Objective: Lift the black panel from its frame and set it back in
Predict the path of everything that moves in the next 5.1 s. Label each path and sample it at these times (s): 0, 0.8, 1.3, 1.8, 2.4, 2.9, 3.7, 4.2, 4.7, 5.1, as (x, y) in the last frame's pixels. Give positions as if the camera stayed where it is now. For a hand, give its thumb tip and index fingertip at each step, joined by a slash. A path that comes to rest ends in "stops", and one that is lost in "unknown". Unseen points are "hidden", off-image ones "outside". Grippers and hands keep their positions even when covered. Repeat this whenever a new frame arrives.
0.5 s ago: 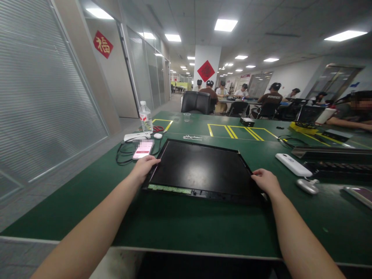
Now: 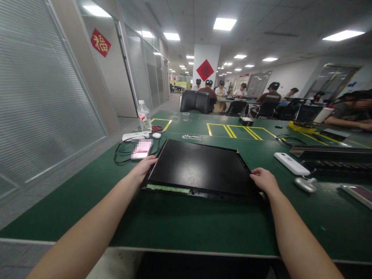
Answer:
black flat panel: (202, 166) (202, 166) (201, 166) (201, 163) (201, 160) (201, 157) (213, 154) (229, 154) (265, 153) (277, 158)
left hand: (162, 161)/(155, 158) (163, 164)/(164, 159) (159, 164)/(164, 158) (163, 156)/(165, 151) (161, 159)/(168, 147) (159, 159)/(165, 144) (161, 157)/(166, 148) (164, 158)/(163, 154) (165, 158)/(163, 156) (165, 161)/(164, 158)
right hand: (252, 175)/(250, 174) (252, 175)/(251, 174) (252, 175)/(250, 175) (251, 175)/(250, 174) (251, 172)/(250, 168) (248, 165)/(247, 168) (265, 160)/(259, 157) (272, 163)/(270, 156) (279, 165)/(291, 163) (281, 167)/(298, 165)

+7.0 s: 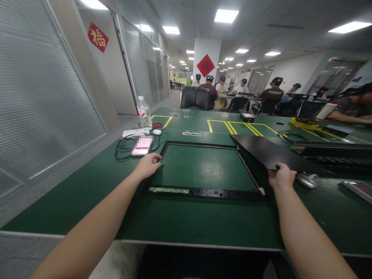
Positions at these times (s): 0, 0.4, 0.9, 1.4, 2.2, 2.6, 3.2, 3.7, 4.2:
black flat panel: (273, 154) (265, 152) (239, 147) (215, 151) (196, 150) (197, 153) (197, 154) (195, 153) (199, 157)
left hand: (160, 164)/(162, 160) (160, 164)/(162, 160) (158, 159)/(160, 154) (153, 147)/(157, 144) (146, 147)/(150, 140) (149, 153)/(151, 145) (150, 154)/(151, 146) (147, 154)/(150, 145) (154, 157)/(154, 149)
right hand: (275, 164)/(288, 165) (276, 161)/(286, 159) (272, 159)/(275, 151) (263, 160)/(257, 151) (255, 161)/(253, 157) (255, 161)/(252, 157) (254, 160)/(252, 159) (252, 160)/(250, 159) (255, 160)/(253, 161)

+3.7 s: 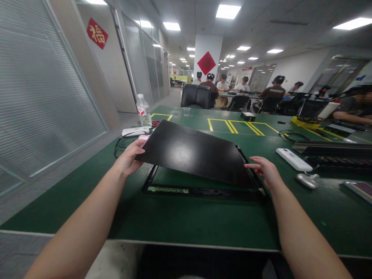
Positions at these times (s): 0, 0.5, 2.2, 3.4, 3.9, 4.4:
black flat panel: (194, 152) (198, 156) (203, 162) stops
left hand: (146, 153)/(148, 144) (152, 156)/(153, 148) (162, 159)/(158, 157) (164, 162)/(159, 156) (165, 162)/(159, 159) (163, 162)/(160, 159)
right hand: (253, 160)/(250, 159) (255, 160)/(253, 160) (252, 164)/(251, 165) stops

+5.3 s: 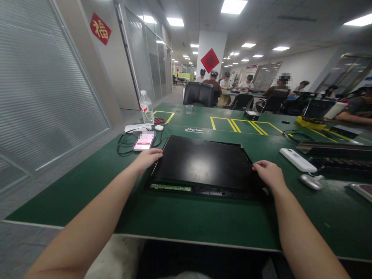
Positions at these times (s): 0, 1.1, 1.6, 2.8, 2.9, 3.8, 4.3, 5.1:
left hand: (165, 156)/(164, 153) (165, 161)/(163, 162) (165, 162)/(166, 158) (164, 181)/(167, 173) (164, 181)/(168, 173) (160, 181)/(168, 177) (160, 182)/(167, 177) (163, 182)/(167, 178)

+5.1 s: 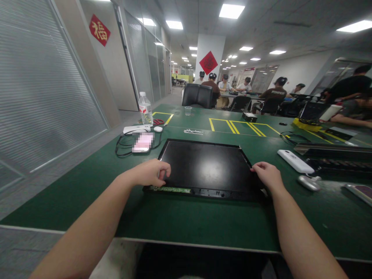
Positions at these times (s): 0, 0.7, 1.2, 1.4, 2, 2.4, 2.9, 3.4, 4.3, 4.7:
left hand: (163, 184)/(166, 180) (160, 160)/(156, 162) (159, 160)/(158, 159) (158, 161)/(158, 160) (161, 155)/(161, 151) (160, 151)/(160, 147) (163, 152)/(158, 144) (168, 150)/(167, 147) stops

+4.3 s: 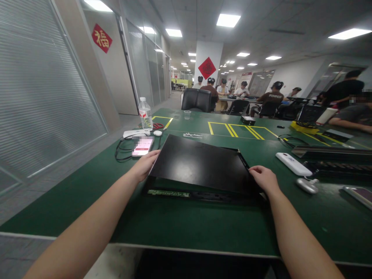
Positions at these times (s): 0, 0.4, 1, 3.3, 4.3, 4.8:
black flat panel: (201, 164) (202, 163) (201, 160) (272, 158) stops
left hand: (166, 155)/(166, 152) (165, 153)/(166, 151) (167, 157)/(169, 147) (160, 165)/(159, 161) stops
right hand: (251, 171)/(249, 172) (252, 172)/(249, 172) (251, 172)/(248, 172) (289, 169)/(305, 175) (276, 165)/(285, 165) (272, 167)/(282, 167)

